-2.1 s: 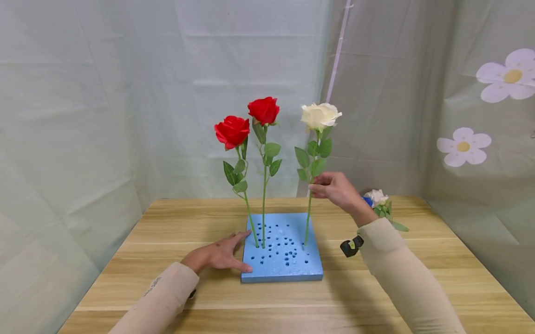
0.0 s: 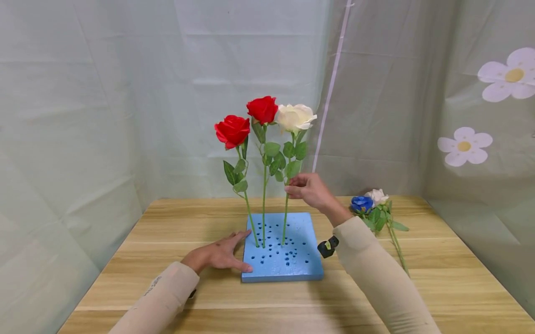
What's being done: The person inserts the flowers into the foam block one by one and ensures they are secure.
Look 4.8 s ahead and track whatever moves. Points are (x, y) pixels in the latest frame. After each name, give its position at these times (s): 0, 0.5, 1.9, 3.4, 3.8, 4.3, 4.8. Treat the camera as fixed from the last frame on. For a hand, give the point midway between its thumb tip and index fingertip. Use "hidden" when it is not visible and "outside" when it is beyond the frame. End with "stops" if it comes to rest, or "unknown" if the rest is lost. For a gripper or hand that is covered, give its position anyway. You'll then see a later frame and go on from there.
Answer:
cream-white rose: (290, 168) (288, 169) (282, 179) (275, 177) stops
right hand: (278, 189) (275, 190) (268, 203) (300, 203) (311, 205) (324, 206) (336, 209)

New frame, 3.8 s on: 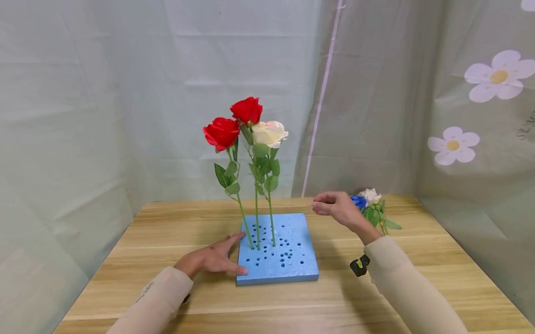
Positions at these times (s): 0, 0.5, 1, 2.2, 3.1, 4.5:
blue rose: (360, 204) (360, 204) (360, 204) (360, 204) (360, 204) (365, 237)
right hand: (305, 205) (318, 206) (330, 209) (350, 221) (363, 235) (365, 253)

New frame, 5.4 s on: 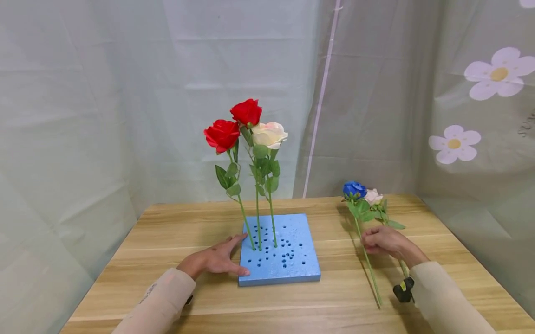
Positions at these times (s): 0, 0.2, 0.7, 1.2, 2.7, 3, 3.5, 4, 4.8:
blue rose: (359, 229) (359, 226) (349, 210) (338, 196) (308, 172) (307, 174) (298, 177) (295, 180) (292, 188)
right hand: (354, 244) (353, 240) (342, 225) (330, 213) (296, 193) (294, 194) (286, 197) (283, 202) (282, 213)

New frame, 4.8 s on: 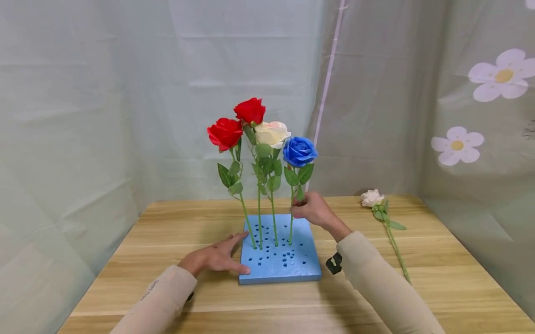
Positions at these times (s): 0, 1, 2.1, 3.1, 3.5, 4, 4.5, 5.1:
right hand: (284, 212) (297, 208) (333, 213) (359, 220) (368, 225) (377, 231) (388, 238) (383, 247)

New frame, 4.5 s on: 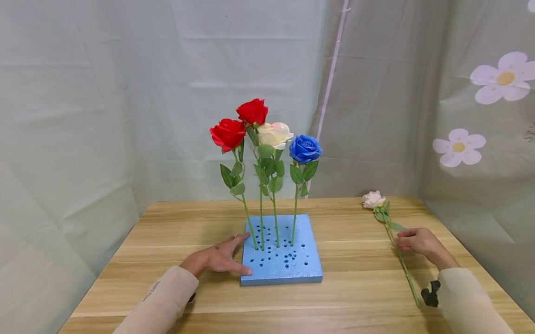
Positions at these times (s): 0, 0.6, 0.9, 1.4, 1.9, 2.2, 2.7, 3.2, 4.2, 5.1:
pale pink rose: (391, 236) (394, 239) (391, 239) (390, 232) (382, 216) (380, 206) (366, 190) (351, 181) (329, 169) (317, 172)
right hand: (390, 239) (385, 248) (379, 246) (372, 237) (361, 225) (355, 217) (344, 206) (335, 200) (315, 194) (303, 197)

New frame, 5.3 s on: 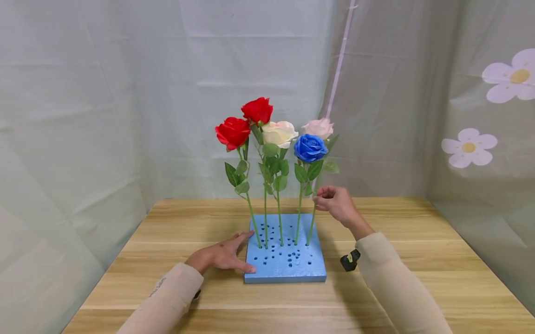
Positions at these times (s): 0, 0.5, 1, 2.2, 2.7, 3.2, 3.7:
pale pink rose: (318, 175) (315, 178) (312, 181) (314, 182) (320, 179) (338, 179) (323, 181)
right hand: (307, 199) (302, 203) (301, 207) (302, 207) (305, 206) (312, 212) (304, 213)

